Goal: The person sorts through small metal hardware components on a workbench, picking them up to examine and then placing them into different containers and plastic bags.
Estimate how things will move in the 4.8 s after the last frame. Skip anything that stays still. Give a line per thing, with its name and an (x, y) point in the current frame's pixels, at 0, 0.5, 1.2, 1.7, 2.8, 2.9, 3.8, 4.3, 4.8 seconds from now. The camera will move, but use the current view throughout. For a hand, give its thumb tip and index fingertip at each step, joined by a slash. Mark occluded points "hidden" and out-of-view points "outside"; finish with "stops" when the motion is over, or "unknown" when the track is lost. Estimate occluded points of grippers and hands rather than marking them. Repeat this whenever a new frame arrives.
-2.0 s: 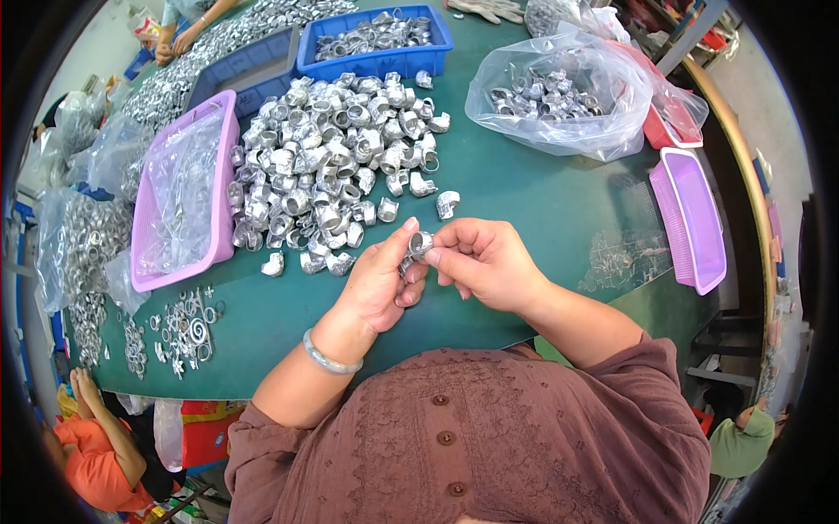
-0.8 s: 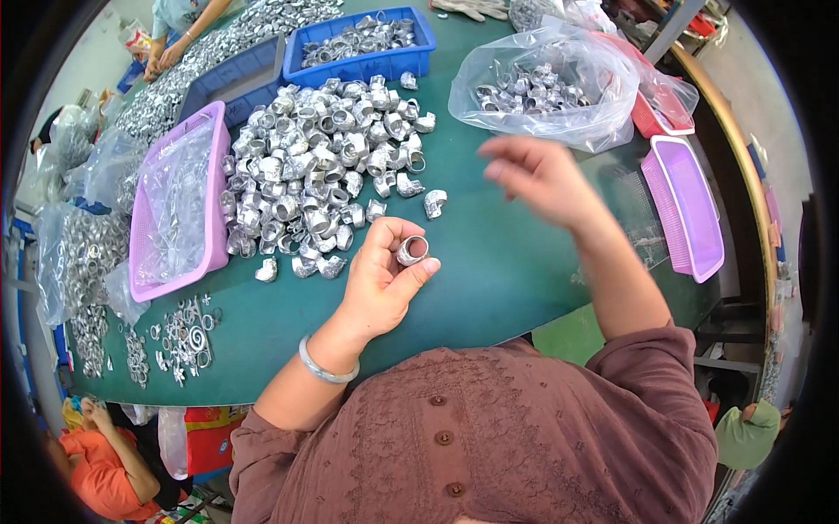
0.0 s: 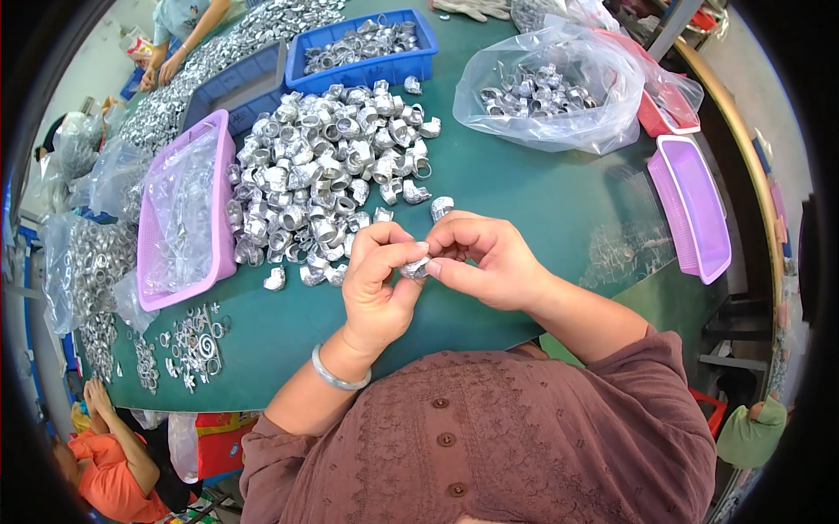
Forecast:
clear plastic bag: (549, 90) (549, 90) (549, 90) (549, 90) (565, 92) (577, 100) (601, 94) (756, 176) (761, 224)
batch of silver rings: (537, 93) (537, 93) (537, 93) (537, 93) (537, 93) (574, 104) (592, 144) (771, 240) (730, 261)
left hand: (427, 270)/(425, 251) (436, 274)/(428, 241) (440, 275)/(434, 236) (441, 267)/(440, 248) (456, 224)/(432, 163) (487, 209)/(435, 124) outside (723, 90)/(720, 91) (696, 209)/(686, 215)
right hand: (433, 267)/(427, 258) (439, 248)/(432, 255) (440, 242)/(442, 254) (411, 19)/(417, 30) (561, 161)/(562, 161) (557, 170)/(558, 168) (621, 97)/(615, 92) unknown

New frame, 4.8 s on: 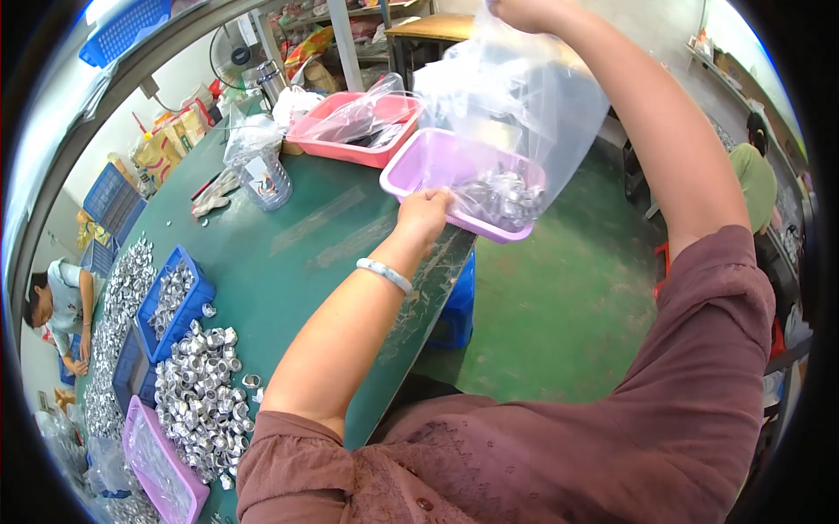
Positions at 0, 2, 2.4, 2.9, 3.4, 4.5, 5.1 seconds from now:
clear plastic bag: (511, 118) (285, 97) (252, 210) (259, 258) (262, 235) (282, 246) (288, 238)
batch of silver rings: (501, 196) (414, 218) stops
left hand: (447, 188)/(450, 198) (224, 163)/(234, 163) (237, 287)/(234, 278) (238, 243)/(245, 242) (243, 250)/(211, 227) (265, 257)/(251, 237) (226, 377)/(219, 364)
right hand: (491, 9)/(489, 10) outside (290, 151)/(262, 134) (255, 237)/(252, 239) (286, 188)/(263, 190) (324, 247)/(324, 220) (309, 193)/(309, 175)

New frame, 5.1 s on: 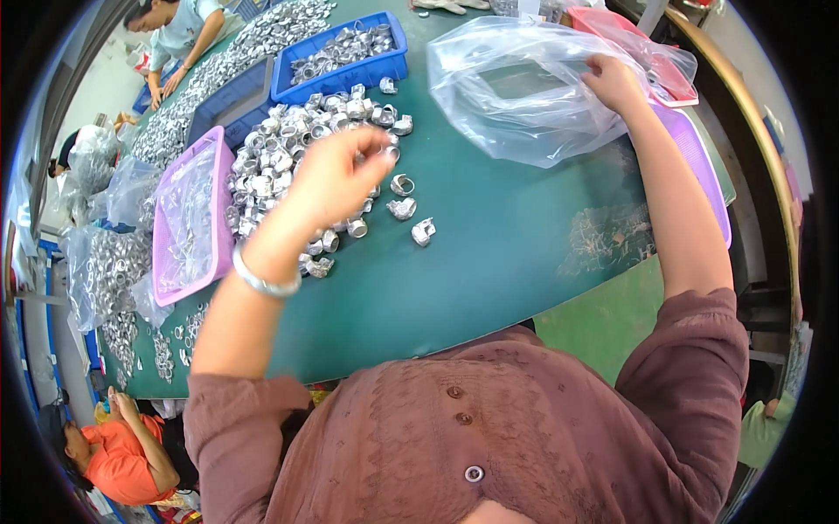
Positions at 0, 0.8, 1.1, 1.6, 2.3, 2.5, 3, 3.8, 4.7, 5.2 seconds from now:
clear plastic bag: (531, 89) (523, 92) (523, 92) (523, 92) (523, 92) (523, 92) (523, 92) (523, 92) (522, 74) (512, 101)
silver ring: (402, 208) (389, 210) (377, 221) (380, 229) (386, 226) (387, 227) (385, 229) (401, 222) hidden hidden
silver ring: (401, 185) (404, 192) (396, 215) (397, 217) (404, 217) (405, 217) (406, 222) (422, 213) (519, 29) (535, 71)
left hand: (390, 161)/(387, 143) (403, 222)/(381, 204) (391, 239)/(380, 204) (364, 224)/(388, 208) (363, 219)/(394, 222) (364, 221)/(392, 226) (362, 222)/(392, 225) (389, 219)/(400, 208) (468, 127)/(492, 103) (404, 130)/(422, 105)
right hand: (582, 73)/(588, 60) (416, 205)/(403, 182) (403, 233)/(393, 203) (407, 219)/(392, 202) (415, 202)/(404, 216) (415, 200)/(405, 218) (414, 199)/(408, 221) (406, 220)/(402, 212) (510, 43)/(492, 17) (548, 62)/(531, 40)

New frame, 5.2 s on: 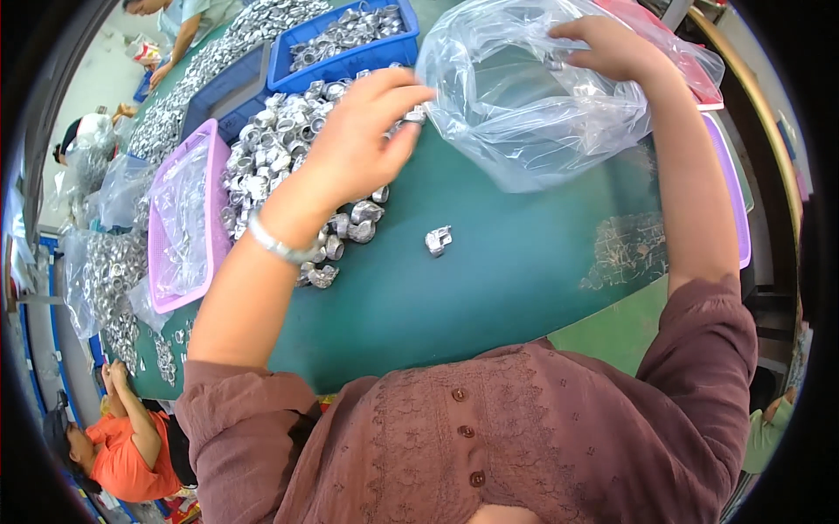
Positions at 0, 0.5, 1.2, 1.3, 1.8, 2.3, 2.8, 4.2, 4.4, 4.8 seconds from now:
silver ring: (556, 60) (530, 80) (530, 80) (530, 80) (530, 80) (530, 80) (530, 80) hidden hidden hidden
silver ring: (438, 240) (432, 240) (409, 220) (406, 224) (406, 220) (405, 229) (408, 235) (486, 91) hidden hidden
silver ring: hidden hidden (376, 220) (377, 223) (384, 232) (385, 235) (390, 242) (502, 93) hidden hidden
left hand: (413, 126)/(434, 97) (374, 220)/(355, 214) (356, 218)/(373, 194) (357, 221)/(375, 200) (370, 231)/(381, 212) (369, 229)/(392, 221) (362, 215)/(404, 249) (335, 215)/(343, 226) (320, 220)/(316, 209) (351, 241)/(339, 218)
right hand: (573, 51)/(554, 26) (426, 255)/(441, 223) (407, 245)/(403, 207) (409, 242)/(400, 206) (413, 245)/(402, 208) (417, 241)/(399, 210) (415, 225)/(406, 224) (470, 114)/(467, 85) (527, 70)/(525, 39) (378, 238)/(380, 224)

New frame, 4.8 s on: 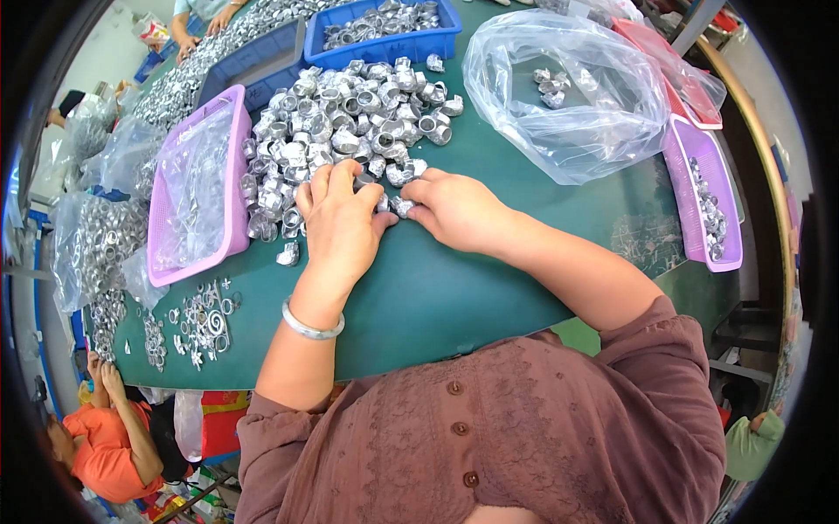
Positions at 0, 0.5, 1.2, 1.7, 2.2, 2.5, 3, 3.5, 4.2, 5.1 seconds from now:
silver ring: (402, 206) (440, 199) (445, 204) (446, 206) (446, 208) (446, 213) (449, 216) (454, 216) (584, 87) hidden
silver ring: (381, 203) (388, 207) (421, 214) (421, 215) (420, 215) (421, 219) (423, 221) (425, 221) (574, 85) hidden
left hand: (385, 218)/(377, 193) (387, 224)/(381, 197) (428, 235)/(422, 192) (412, 211)/(428, 206) (396, 197)/(424, 218) (395, 200)/(423, 225) (396, 200)/(423, 225) (401, 198)/(421, 224) (318, 208)/(316, 206) (358, 268)/(348, 243)
right hand: (414, 217)/(415, 203) (443, 214)/(439, 184) (441, 226)/(434, 194) (445, 212)/(428, 197) (454, 180)/(432, 209) (450, 186)/(431, 214) (448, 187)/(429, 210) (454, 174)/(424, 212) (574, 90)/(569, 68) (392, 250)/(391, 224)

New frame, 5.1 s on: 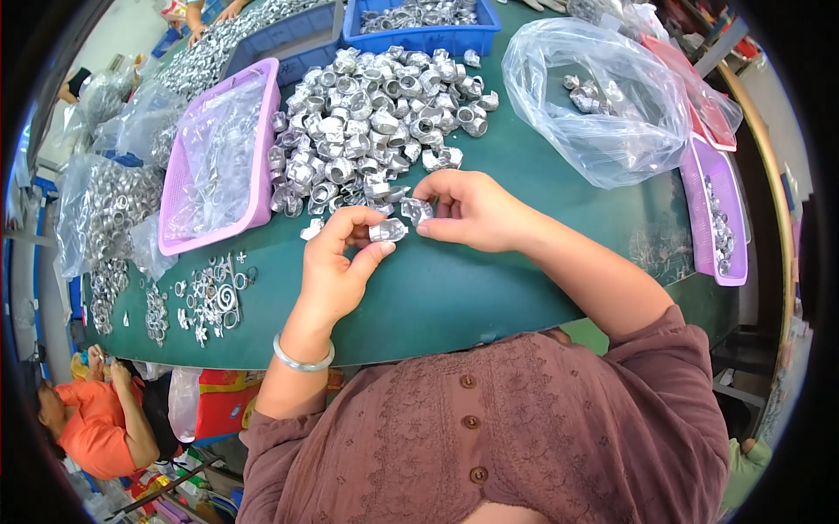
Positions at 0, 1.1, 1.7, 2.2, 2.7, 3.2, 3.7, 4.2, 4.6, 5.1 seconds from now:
silver ring: (388, 232) (420, 215) (423, 226) (420, 222) (421, 230) (419, 228) (420, 229) (421, 230) (458, 217) hidden
silver ring: (416, 211) (446, 213) (449, 221) (446, 215) (445, 224) (444, 222) (444, 222) (448, 227) (472, 208) hidden
left hand: (388, 248)/(382, 221) (430, 246)/(416, 191) (426, 250)/(415, 193) (420, 237)/(415, 192) (404, 219)/(427, 218) (400, 216)/(424, 224) (400, 216)/(423, 226) (394, 209)/(426, 225) (418, 234)/(430, 211) (391, 203)/(371, 174)
right hand: (425, 233)/(425, 208) (454, 234)/(436, 202) (457, 220)/(438, 200) (460, 229)/(433, 194) (458, 210)/(437, 217) (457, 204)/(437, 220) (456, 205)/(438, 223) (460, 185)/(439, 223) (459, 220)/(451, 200) (565, 92)/(560, 68)

